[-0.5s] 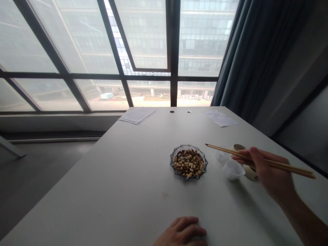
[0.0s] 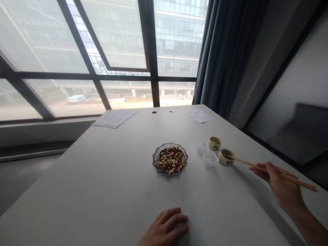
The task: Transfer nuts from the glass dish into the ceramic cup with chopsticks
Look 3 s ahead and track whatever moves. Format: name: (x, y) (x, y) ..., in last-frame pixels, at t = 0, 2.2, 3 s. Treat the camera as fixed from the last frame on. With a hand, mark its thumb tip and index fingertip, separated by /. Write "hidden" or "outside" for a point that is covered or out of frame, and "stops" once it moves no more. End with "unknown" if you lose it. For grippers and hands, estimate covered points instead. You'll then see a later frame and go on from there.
pair of wooden chopsticks: (271, 172) (189, 155) (267, 178)
right hand: (265, 162)/(260, 165) (184, 149)/(182, 153) (260, 168)/(255, 169)

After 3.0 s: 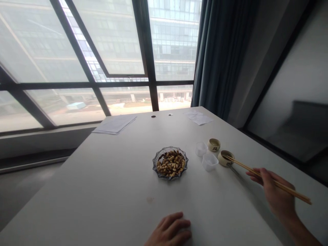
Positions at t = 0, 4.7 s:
pair of wooden chopsticks: (267, 178) (264, 166)
right hand: (260, 168)/(255, 169) (260, 160)/(259, 163)

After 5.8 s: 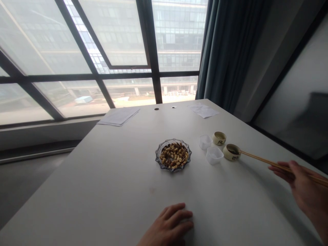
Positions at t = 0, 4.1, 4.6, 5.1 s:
pair of wooden chopsticks: (285, 169) (185, 152) (206, 140) (279, 149)
small dark nut: hidden hidden (171, 153) (232, 142)
right hand: (283, 162)/(279, 165) (173, 150)/(177, 160) (190, 136)/(191, 143) (278, 141)/(274, 144)

